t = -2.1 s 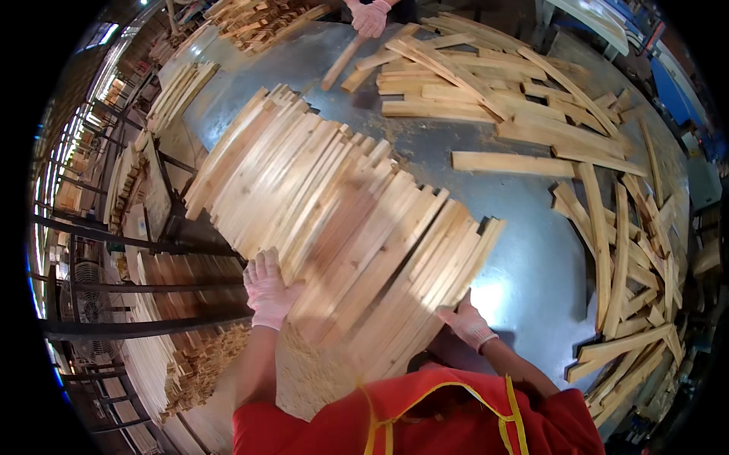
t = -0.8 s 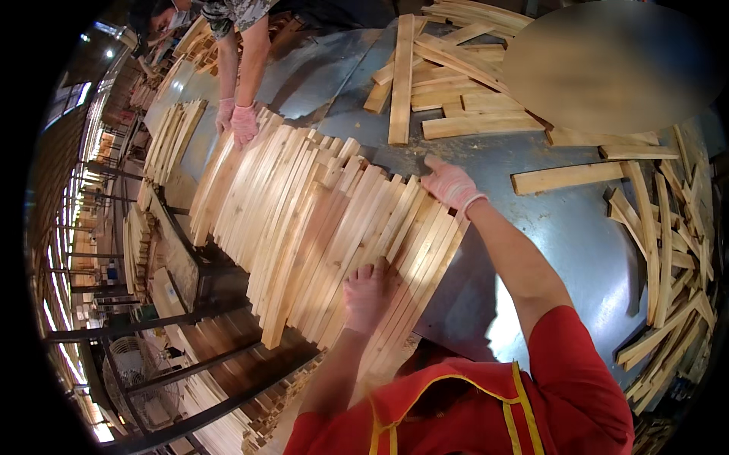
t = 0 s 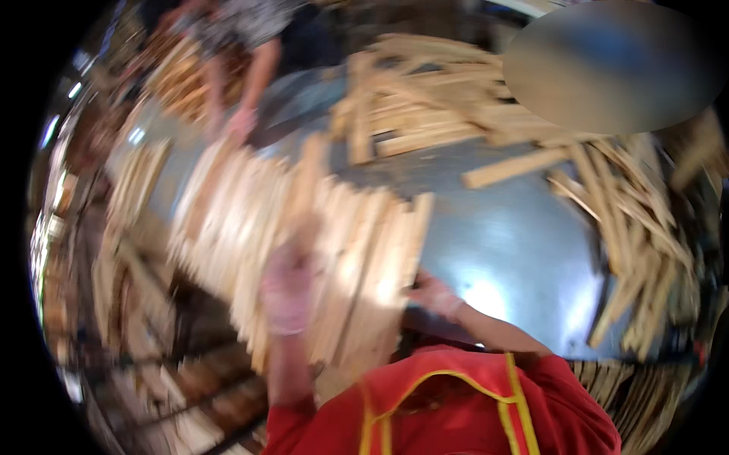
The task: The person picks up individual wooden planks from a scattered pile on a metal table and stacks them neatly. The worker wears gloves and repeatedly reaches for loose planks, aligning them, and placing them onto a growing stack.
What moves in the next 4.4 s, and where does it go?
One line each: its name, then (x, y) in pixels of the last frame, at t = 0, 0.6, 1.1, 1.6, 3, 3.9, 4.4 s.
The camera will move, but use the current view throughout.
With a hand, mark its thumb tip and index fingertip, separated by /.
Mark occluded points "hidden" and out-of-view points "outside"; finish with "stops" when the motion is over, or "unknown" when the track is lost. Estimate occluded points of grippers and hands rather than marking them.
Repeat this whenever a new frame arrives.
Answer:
tan wooden plank: hidden (535, 205) (511, 239) (435, 261) (412, 298) stops
knotty wooden plank: hidden (548, 195) (516, 237) (466, 271) (458, 272) (382, 268) (376, 292)
long pale wooden plank: (515, 167) (515, 167) (515, 167) (515, 167) (529, 254) (483, 275) (484, 279)
left hand: (308, 258)/(306, 264) (394, 293)/(380, 265) (503, 282)/(495, 277) (421, 330)/(403, 311) (454, 330)/(439, 313) (373, 322)/(368, 312) (375, 334)/(370, 332)
right hand: (402, 298)/(405, 269) (551, 222)/(568, 205) (518, 290)/(509, 263) (465, 334)/(477, 302) (511, 261)/(500, 231) (481, 238)/(487, 219) (487, 241)/(488, 245)

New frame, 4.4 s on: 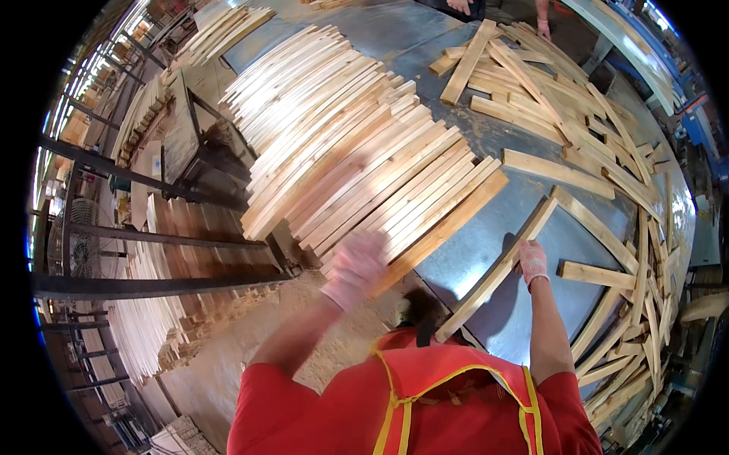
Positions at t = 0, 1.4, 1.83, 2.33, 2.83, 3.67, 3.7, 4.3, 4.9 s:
tan wooden plank: (439, 233) (390, 160) (367, 169) hidden hidden hidden hidden hidden hidden
long pale wooden plank: (501, 270) (411, 233) hidden hidden hidden hidden hidden hidden hidden
light wooden plank: hidden (583, 278) (448, 248) (428, 221) hidden hidden hidden hidden hidden
light wooden plank: hidden hidden (589, 326) (613, 291) (534, 238) (488, 226) (471, 223) (454, 223) hidden
pair of wooden planks: hidden (550, 179) (550, 179) (550, 179) (550, 179) (550, 179) (550, 179) (546, 172) (569, 231)
left hand: (382, 252)/(378, 247) (360, 220)/(343, 184) (369, 232)/(362, 203) (405, 263)/(410, 230) (510, 280)/(502, 258) (442, 264)/(448, 235) (441, 263)/(447, 236) (434, 255)/(442, 242) (466, 277)/(470, 246)
right hand: (522, 239)/(519, 245) (577, 275)/(594, 267) (442, 254)/(456, 242) (584, 297)/(595, 297) (568, 251)/(574, 240) (463, 254)/(457, 250) (444, 262)/(436, 257) (541, 195)/(535, 152) (586, 222)/(565, 207)

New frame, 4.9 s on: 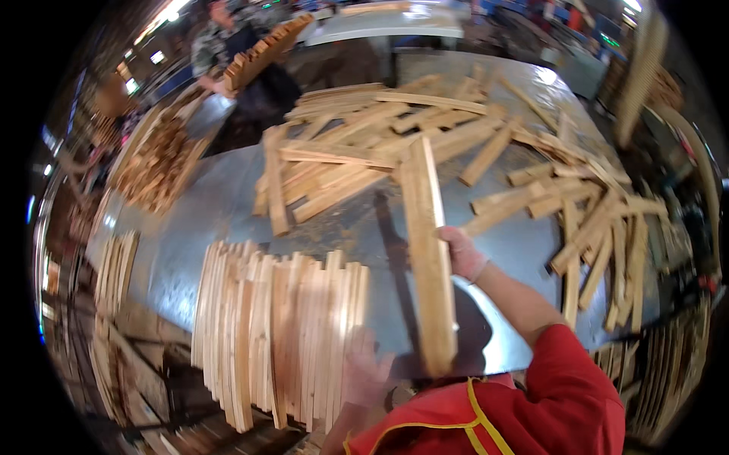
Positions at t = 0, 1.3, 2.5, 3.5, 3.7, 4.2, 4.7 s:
light wooden plank: (492, 151) (548, 223) hidden hidden hidden hidden hidden
light wooden plank: hidden hidden (513, 267) (491, 271) (460, 302) (386, 331) hidden
light wooden plank: hidden hidden hidden (534, 306) (467, 322) (396, 333) hidden
light wooden plank: hidden hidden hidden (608, 220) (608, 220) (608, 220) (570, 256)
left hand: (390, 353)/(373, 331) (461, 270)/(450, 250) (432, 381)/(415, 360) (478, 340)/(469, 327) (455, 369)/(452, 353) (437, 373)/(419, 352) (497, 324)/(495, 296)
right hand: (436, 232)/(414, 236) (566, 290)/(580, 268) (470, 309)/(464, 295) (528, 314)/(527, 315) (461, 362)/(455, 347) (428, 344)/(423, 331) (524, 262)/(518, 256)

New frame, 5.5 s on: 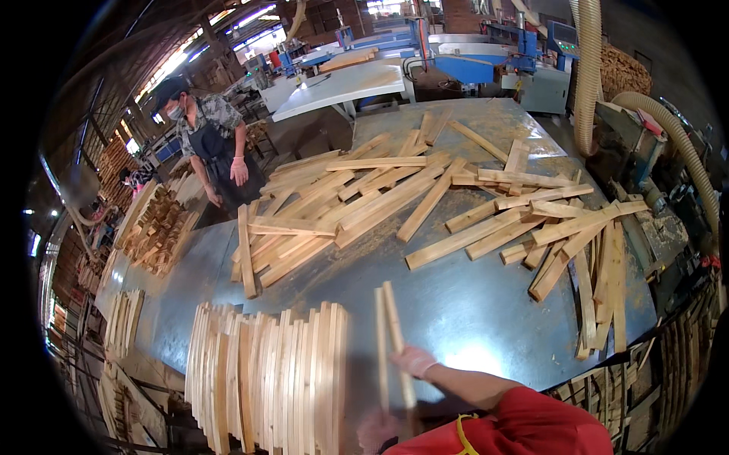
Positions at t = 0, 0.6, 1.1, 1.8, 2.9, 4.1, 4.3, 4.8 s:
light wooden plank: (399, 344) (347, 367) hidden hidden hidden hidden hidden hidden
tan wooden plank: (564, 259) (560, 258) (559, 265) (429, 327) hidden hidden hidden hidden
light wooden plank: hidden hidden hidden hidden (477, 313) (367, 358) (370, 363) hidden
light wooden plank: hidden hidden (576, 293) (576, 293) (576, 293) (576, 293) (550, 316) (467, 329)
tan wooden plank: hidden hidden hidden hidden hidden (555, 240) (555, 240) (546, 255)
left hand: (396, 419)/(374, 408) (398, 411)/(378, 388) (463, 312)/(458, 276) (422, 397)/(417, 390) (455, 370)/(442, 336) (381, 406)/(358, 383) (427, 391)/(412, 363) (464, 385)/(446, 358)
right hand: (388, 357)/(398, 356) (554, 255)/(566, 263) (517, 311)/(511, 313) (419, 383)/(422, 375) (499, 263)/(501, 250) (499, 298)/(503, 283) (543, 308)/(552, 294) (543, 274)/(535, 253)

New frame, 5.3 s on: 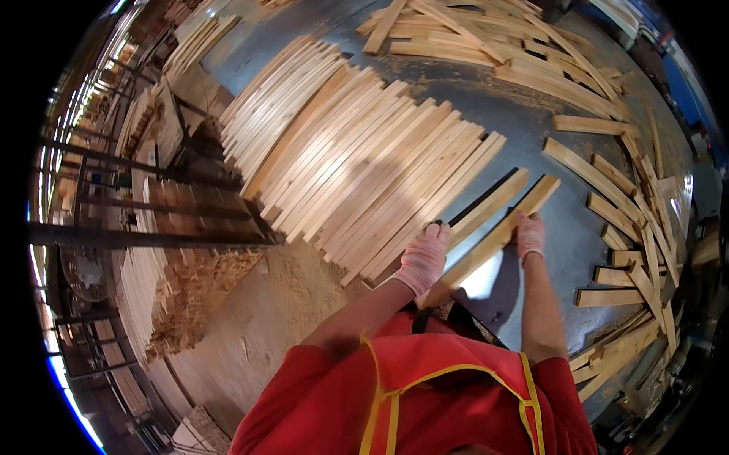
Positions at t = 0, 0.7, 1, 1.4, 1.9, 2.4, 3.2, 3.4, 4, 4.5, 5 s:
light wooden plank: (476, 216) (437, 210) hidden hidden hidden hidden hidden hidden hidden hidden hidden
tan wooden plank: (492, 241) (440, 223) (440, 223) hidden hidden hidden hidden hidden hidden hidden hidden
yellowish wooden plank: hidden (427, 195) (437, 147) (395, 134) (372, 152) (372, 152) (372, 152) (372, 152) (372, 152) (372, 152) hidden
light wooden plank: hidden (655, 289) (647, 261) (609, 263) (500, 223) (464, 207) hidden hidden hidden hidden hidden
brownish wooden plank: hidden hidden hidden hidden hidden (615, 298) (554, 290) stops
light wooden plank: hidden hidden hidden hidden hidden hidden (561, 202) (582, 199) (492, 218) (460, 209) hidden
tan wooden plank: hidden hidden hidden hidden hidden hidden (584, 372) (584, 349) (598, 335) (470, 212) (446, 227)
light wooden plank: hidden hidden hidden hidden hidden hidden hidden hidden (608, 248) (608, 248) (601, 176)
left hand: (440, 256)/(442, 232) (344, 245)/(358, 247) (369, 234)/(371, 208) (349, 204)/(334, 177) (417, 250)/(426, 226) (409, 254)/(416, 220) (541, 204)/(548, 173) (541, 205)/(553, 175) (461, 256)/(470, 220) (446, 261)/(447, 224) (418, 259)/(412, 225)
right hand: (518, 209)/(519, 211) (536, 220)/(549, 206) (630, 252)/(644, 235) (604, 280)/(612, 269) (488, 229)/(482, 230) (612, 277)/(618, 284) (610, 346)/(614, 359) (601, 343)/(599, 345) (574, 336)/(578, 327) (430, 287)/(431, 270) (599, 203)/(610, 187)

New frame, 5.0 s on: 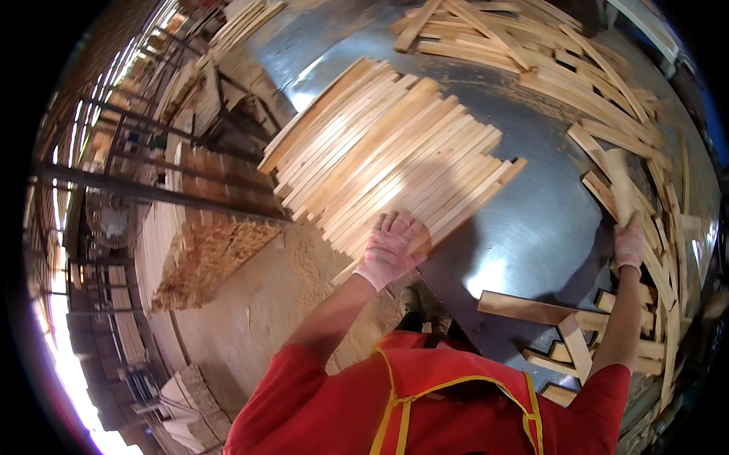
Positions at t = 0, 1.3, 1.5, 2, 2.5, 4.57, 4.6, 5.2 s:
bundle of wooden planks: (419, 196) (488, 203) (545, 110) (434, 219) (423, 211) (402, 186) stops
tan wooden plank: hidden hidden hidden hidden hidden (435, 185) (428, 185) (406, 174)
left hand: (416, 252)/(416, 218) (465, 200)/(444, 179) (492, 144)/(466, 98) (404, 199)/(417, 169) (345, 268)/(346, 259) (337, 200)/(337, 174) (334, 197)/(333, 170) (369, 241)/(369, 218)
right hand: (617, 229)/(632, 214) (520, 213)/(531, 210) (587, 171)/(601, 157) (469, 251)/(487, 234) (464, 255)/(486, 236) (420, 194)/(447, 183) (412, 188)/(440, 178) (386, 195)/(415, 174)

